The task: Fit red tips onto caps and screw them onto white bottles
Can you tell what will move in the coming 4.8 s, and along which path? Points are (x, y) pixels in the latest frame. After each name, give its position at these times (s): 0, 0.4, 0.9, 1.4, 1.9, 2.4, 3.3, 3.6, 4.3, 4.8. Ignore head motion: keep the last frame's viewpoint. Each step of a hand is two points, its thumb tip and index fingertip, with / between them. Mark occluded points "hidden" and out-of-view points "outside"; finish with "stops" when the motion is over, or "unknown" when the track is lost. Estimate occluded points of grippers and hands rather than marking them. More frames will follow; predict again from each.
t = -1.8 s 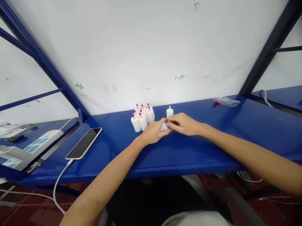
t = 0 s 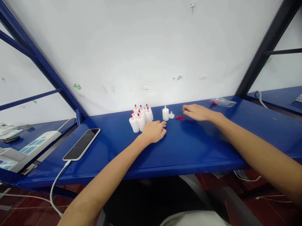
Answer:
white nozzle cap: hidden (164, 125) (166, 123) (172, 110) (171, 116) stops
small red tip: hidden hidden hidden (163, 119) (165, 120) hidden hidden hidden (185, 112) hidden
left hand: (163, 128)/(165, 124) (165, 126)/(165, 121) (171, 127)/(169, 123) (168, 120)/(164, 128) (163, 119)/(164, 126) (166, 123)/(165, 131) (165, 122)/(164, 133) (167, 121)/(163, 131) (163, 122)/(163, 128) (163, 122)/(166, 124)
right hand: (184, 112)/(185, 114) (184, 112)/(184, 115) (170, 121)/(172, 125) (176, 109)/(176, 111) (170, 116)/(170, 117) (165, 128)/(168, 127) (165, 127)/(168, 125) (166, 123)/(169, 122) (186, 113)/(183, 112) (181, 110)/(183, 114)

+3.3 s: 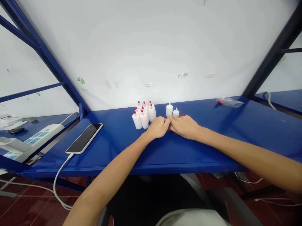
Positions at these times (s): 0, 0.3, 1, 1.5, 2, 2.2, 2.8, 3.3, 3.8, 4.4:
white nozzle cap: hidden hidden (165, 120) (166, 119) (170, 122) (176, 113) (176, 110) stops
left hand: (169, 120)/(167, 131) (170, 119)/(166, 129) (166, 119)/(166, 125) (167, 120)/(169, 122) (173, 126)/(172, 122) (169, 124)/(170, 121) (169, 120)/(170, 120) (170, 125)/(169, 126) (171, 121)/(166, 126) (168, 122)/(168, 123)
right hand: (168, 125)/(171, 123) (170, 121)/(173, 120) (190, 111)/(187, 111) (185, 108)/(187, 113) (171, 119)/(173, 122) (178, 106)/(180, 111) (178, 105)/(177, 105) (168, 122)/(172, 125) (185, 109)/(188, 112) (190, 110)/(193, 117)

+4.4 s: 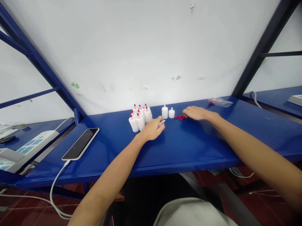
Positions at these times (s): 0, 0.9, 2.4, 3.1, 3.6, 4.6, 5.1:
white nozzle cap: (161, 123) (173, 106) (172, 110) (172, 110) (172, 110) hidden hidden
white nozzle cap: hidden (163, 123) (165, 122) (163, 122) (164, 119) (173, 107) (172, 108)
small red tip: hidden (165, 120) hidden (186, 115) hidden hidden hidden
left hand: (164, 124)/(164, 125) (170, 124)/(166, 124) (169, 123)/(168, 126) (164, 122)/(168, 121) (165, 123)/(168, 115) (140, 111)/(138, 116) (151, 112)/(145, 119)
right hand: (184, 111)/(188, 118) (175, 103)/(177, 107) (166, 119)/(172, 125) (186, 115)/(187, 116) (175, 114)/(175, 117) (175, 104)/(177, 108) (174, 105)/(174, 108)

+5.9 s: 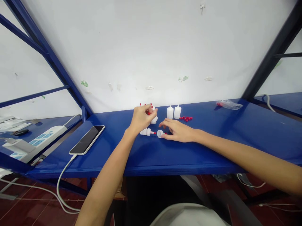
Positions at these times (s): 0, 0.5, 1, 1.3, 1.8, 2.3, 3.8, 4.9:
white nozzle cap: (160, 134) (158, 133) (165, 125) (170, 124) (169, 126) (170, 131) (165, 124) (170, 132)
stack of white nozzle caps: (146, 132) (144, 133) (158, 136) (165, 134) (166, 129) (168, 134) (163, 127) (166, 136)
small red tip: (165, 130) (167, 125) (169, 119) (174, 120) hidden hidden (172, 118) hidden
left hand: (156, 111)/(149, 118) (144, 138)/(145, 129) (169, 134)/(162, 135) (177, 136)/(167, 134) (176, 133)/(171, 125) (180, 141)/(173, 134) (173, 127)/(173, 123) (174, 129)/(172, 134)
right hand: (162, 137)/(159, 130) (157, 139)/(156, 134) (163, 128)/(161, 124) (165, 126)/(164, 124) (166, 121)/(168, 122) (165, 124)/(168, 128) (166, 119)/(172, 121) (185, 102)/(194, 114)

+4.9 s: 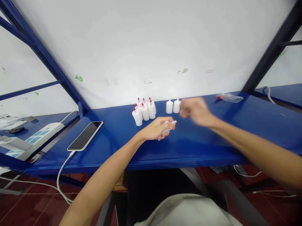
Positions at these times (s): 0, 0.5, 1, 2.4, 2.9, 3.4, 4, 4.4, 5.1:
white nozzle cap: (170, 126) (164, 118) (170, 114) (169, 118) (169, 119) (168, 119) (182, 103) (182, 108) hidden
stack of white nozzle caps: (166, 130) (161, 120) (167, 116) (166, 120) (166, 120) (165, 121) (166, 119) (165, 117) (168, 118)
left hand: (174, 123)/(172, 128) (171, 116)/(168, 121) (177, 113)/(175, 118) (176, 120)/(171, 123) (176, 120)/(171, 123) (175, 120)/(170, 123) (175, 118)/(171, 120) (171, 116)/(170, 120) (171, 117)/(170, 123)
right hand: (186, 94)/(195, 107) (182, 108)/(183, 109) (179, 112)/(180, 112) (188, 108)/(186, 109) (189, 106)/(187, 108) (190, 102)/(190, 108) (184, 103)/(186, 110) (182, 104)/(185, 107) (174, 120)/(175, 121)

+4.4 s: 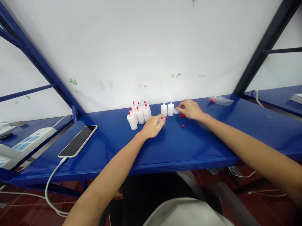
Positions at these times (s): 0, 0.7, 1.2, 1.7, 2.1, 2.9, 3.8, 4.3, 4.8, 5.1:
left hand: (165, 119)/(165, 123) (166, 120)/(164, 126) (166, 118)/(165, 124) (161, 117)/(161, 122) (161, 118)/(160, 124) (161, 119)/(160, 125) (162, 120)/(159, 126) (162, 120)/(159, 126) (165, 116)/(165, 123) (164, 115)/(165, 113)
right hand: (176, 108)/(179, 110) (168, 123)/(169, 124) (166, 121)/(168, 119) (189, 106)/(186, 107) (188, 110)/(185, 110) (182, 127)/(184, 127) (188, 109)/(187, 110) (185, 106)/(186, 111) (167, 119)/(167, 122) (174, 108)/(176, 113)

